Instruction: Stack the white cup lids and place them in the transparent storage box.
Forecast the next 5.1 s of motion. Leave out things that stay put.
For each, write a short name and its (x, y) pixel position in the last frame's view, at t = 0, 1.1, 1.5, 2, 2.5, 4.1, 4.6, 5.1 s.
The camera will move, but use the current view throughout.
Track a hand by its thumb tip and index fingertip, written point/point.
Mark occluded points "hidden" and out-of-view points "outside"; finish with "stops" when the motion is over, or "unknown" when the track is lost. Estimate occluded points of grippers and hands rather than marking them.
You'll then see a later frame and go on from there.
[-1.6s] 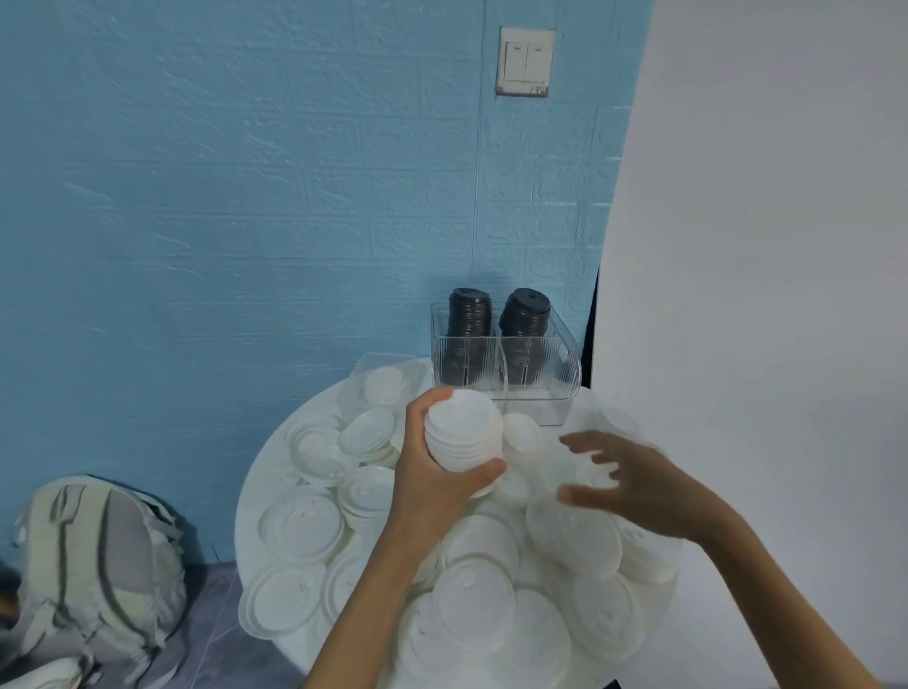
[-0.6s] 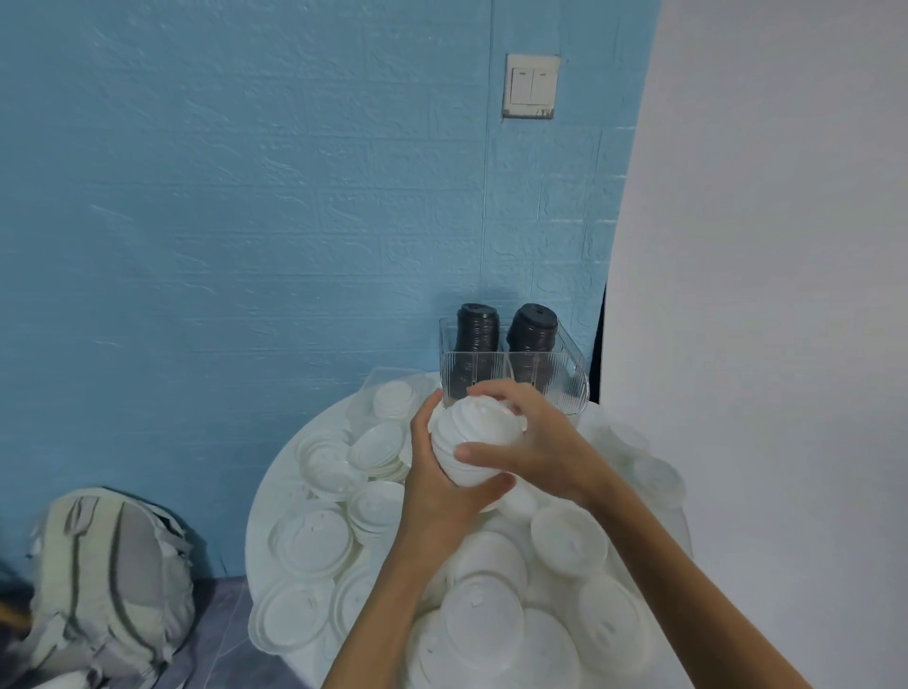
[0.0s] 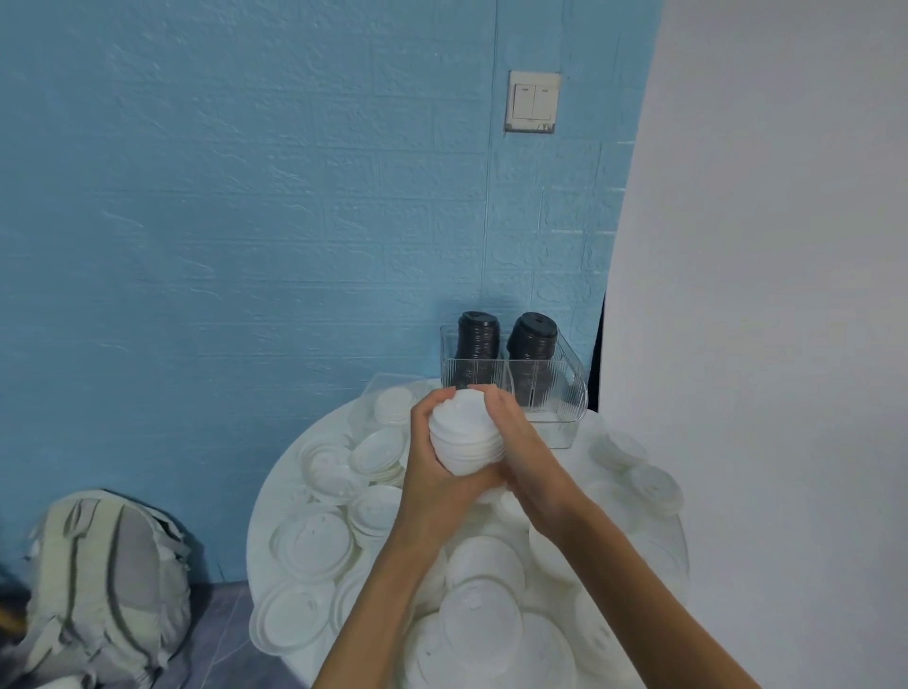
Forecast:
stack of white cup lids: (465, 433) (468, 261) (486, 210) (492, 283) (482, 359) (476, 436) (477, 410) (477, 394)
left hand: (518, 469)/(463, 392) (468, 199)/(461, 186) (494, 116)/(476, 134) (489, 218)/(481, 220) (481, 302)/(476, 318) (475, 402)/(458, 401) (484, 355)/(468, 370) (480, 330)/(461, 349)
right hand: (480, 389)/(459, 390) (486, 197)/(471, 209) (497, 141)/(491, 160) (505, 227)/(498, 229) (498, 312)/(496, 320) (480, 395)/(491, 396) (483, 358)/(494, 378) (495, 337)/(489, 364)

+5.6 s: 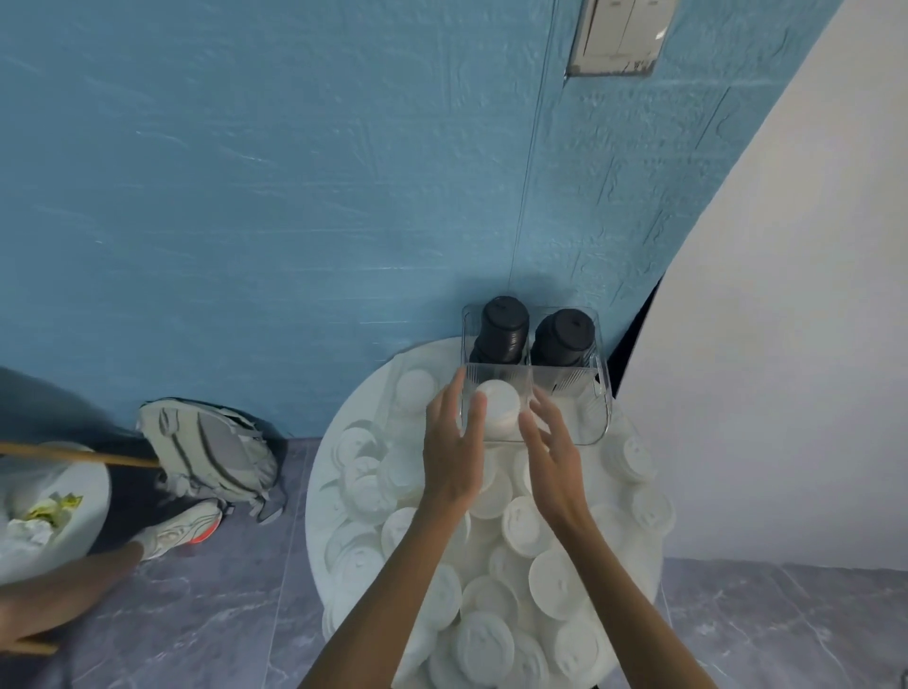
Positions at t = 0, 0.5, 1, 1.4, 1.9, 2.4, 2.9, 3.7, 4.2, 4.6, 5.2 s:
stack of white cup lids: (484, 646) (484, 646) (484, 646) (484, 646) (484, 646) (489, 661) (480, 653) (466, 667) (465, 646) (472, 652) (473, 633)
white cup lid: (577, 648) (577, 648) (577, 648) (577, 648) (577, 648) (577, 648) (589, 685) (478, 670) (463, 656) hidden hidden
left hand: (479, 391)/(465, 363) (478, 465)/(465, 421) (470, 666)/(460, 595) outside/(486, 652) (500, 686)/(495, 640) outside/(497, 666) outside/(478, 646) outside/(458, 651) outside/(454, 641) outside/(466, 635) (509, 674)/(466, 619)
right hand: (525, 410)/(532, 383) (482, 498)/(488, 448) (500, 646)/(507, 592) outside/(535, 645) outside/(557, 645) (553, 665)/(557, 635) (557, 679)/(566, 669) (464, 672)/(467, 644) (453, 680)/(468, 592) (482, 667)/(485, 609) (523, 608)/(548, 544)

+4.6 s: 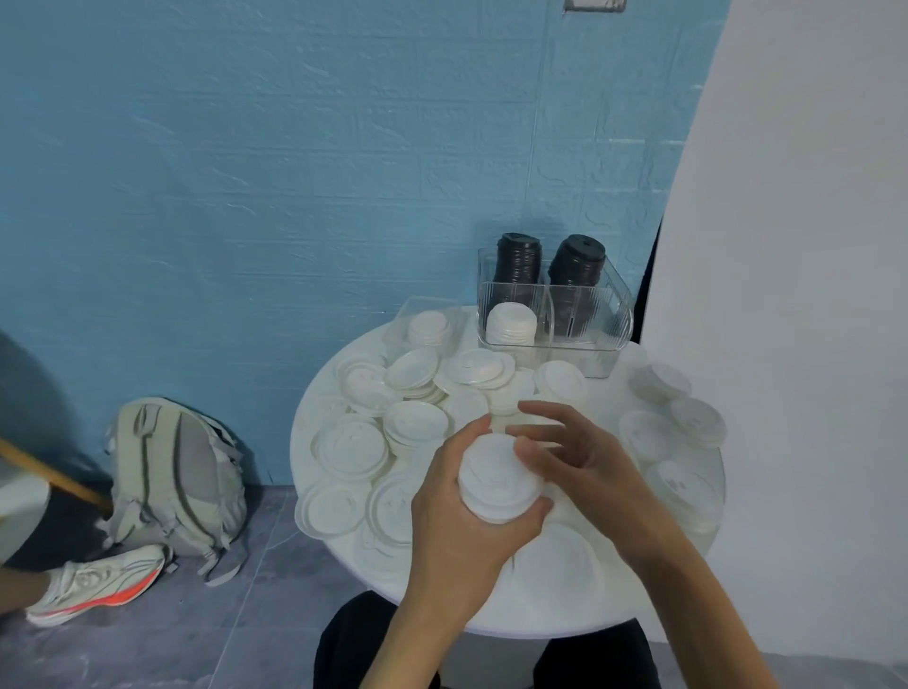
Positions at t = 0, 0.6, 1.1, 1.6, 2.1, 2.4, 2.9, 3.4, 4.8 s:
stack of white cup lids: (499, 479) (499, 473) (496, 464) (499, 464) (486, 465) (482, 462) (489, 466) (492, 469) (566, 445)
short stack of white cup lids: (609, 467) (609, 467) (588, 440) (547, 400) (487, 438) (479, 444) hidden hidden hidden
left hand: (555, 511)/(493, 420) (550, 507)/(492, 422) (545, 496)/(488, 416) (555, 496)/(488, 410) (535, 487)/(484, 413) (532, 481)/(485, 422) (547, 495)/(480, 407) (546, 512)/(491, 425) (610, 482)/(565, 410)
right hand: (516, 447)/(515, 406) (559, 486)/(583, 417) (554, 471)/(573, 402) (545, 407)/(544, 371) (499, 456)/(490, 414) (494, 435)/(487, 420) (492, 477)/(520, 381) (492, 482)/(547, 378) (652, 518)/(677, 477)

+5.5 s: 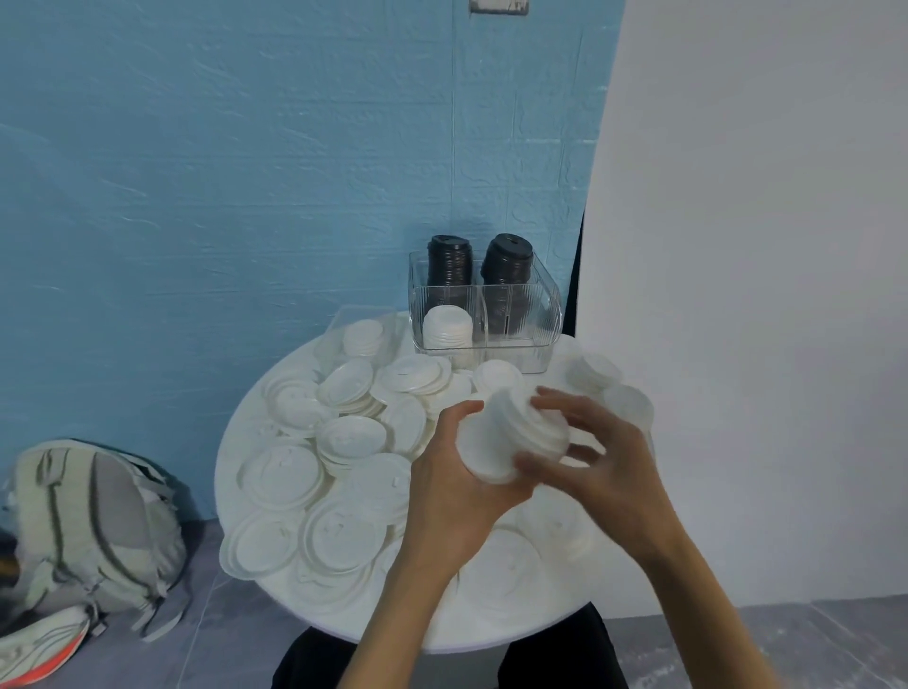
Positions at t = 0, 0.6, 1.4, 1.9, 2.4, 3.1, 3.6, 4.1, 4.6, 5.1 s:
stack of white cup lids: (487, 446) (470, 446) (474, 449) (468, 434) (495, 431) (489, 438) (479, 438) stops
short stack of white cup lids: (529, 422) (469, 430) (472, 438) hidden hidden hidden hidden hidden hidden hidden
white cup lid: (629, 406) (629, 406) (629, 406) (625, 404) (622, 402) (615, 405) (597, 397) (475, 422) (470, 424) hidden
left hand: (544, 477)/(488, 405) (527, 474)/(466, 411) (524, 473)/(475, 418) (514, 463)/(466, 408) (540, 462)/(493, 405) (533, 468)/(486, 411) (526, 469)/(477, 412) (521, 454)/(456, 378) (519, 456)/(471, 409) (524, 456)/(476, 406)
right hand: (517, 465)/(531, 409) (479, 429)/(476, 430) (466, 460)/(483, 386) (586, 377)/(606, 363) (596, 417)/(613, 388) (589, 427)/(614, 377) (572, 412)/(601, 369) (461, 462)/(462, 408) (520, 400)/(535, 368) (565, 418)/(577, 393)

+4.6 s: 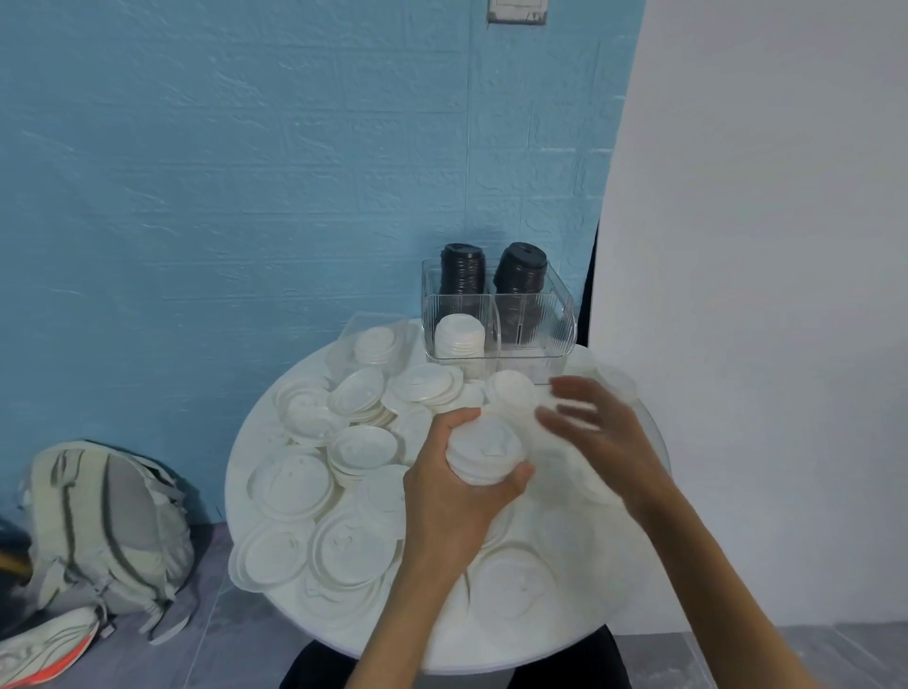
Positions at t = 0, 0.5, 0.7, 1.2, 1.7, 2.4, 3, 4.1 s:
white cup lid: (598, 427) (595, 426) (593, 424) (502, 425) (478, 435) hidden hidden hidden
white cup lid: (600, 453) (600, 453) (600, 453) hidden hidden (601, 479) (558, 405) (482, 431)
left hand: (534, 472)/(485, 423) (539, 473)/(490, 420) (537, 473)/(489, 420) (531, 468)/(478, 404) (521, 464)/(485, 406) (524, 468)/(473, 413) (532, 469)/(476, 412) (526, 448)/(484, 399)
right hand: (535, 414)/(550, 381) (579, 431)/(592, 405) (571, 432)/(586, 402) (478, 442)/(485, 391) (460, 479)/(472, 393) (588, 518)/(581, 438) (536, 417)/(541, 362) (493, 406)/(484, 383)

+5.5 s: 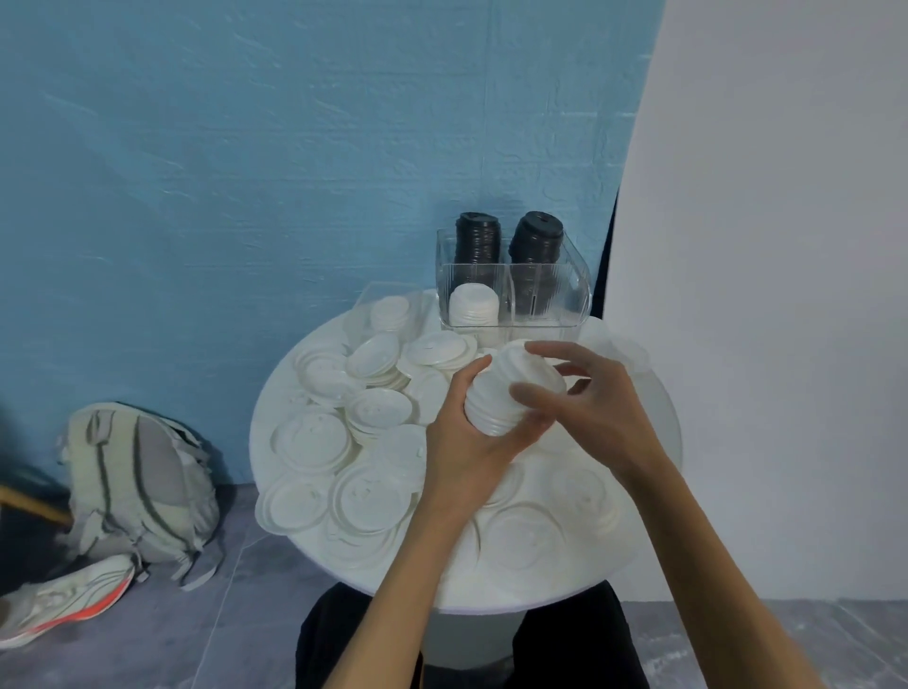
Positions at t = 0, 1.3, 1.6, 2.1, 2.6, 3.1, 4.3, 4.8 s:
white cup lid: (522, 378) (504, 390) hidden hidden hidden hidden hidden hidden
white cup lid: hidden (555, 415) (565, 427) (571, 342) (515, 363) (497, 373) (508, 383) (496, 384)
left hand: (549, 411)/(496, 356) (547, 414)/(492, 365) (548, 416)/(496, 366) (554, 412)/(497, 365) (531, 404)/(479, 357) (538, 417)/(472, 338) (547, 425)/(498, 351) (540, 420)/(494, 356)
right hand: (514, 383)/(526, 346) (520, 437)/(547, 382) (540, 451)/(560, 393) (570, 327)/(576, 307) (521, 372)/(512, 338) (508, 391)/(490, 343) (499, 399)/(518, 351) (565, 427)/(564, 391)

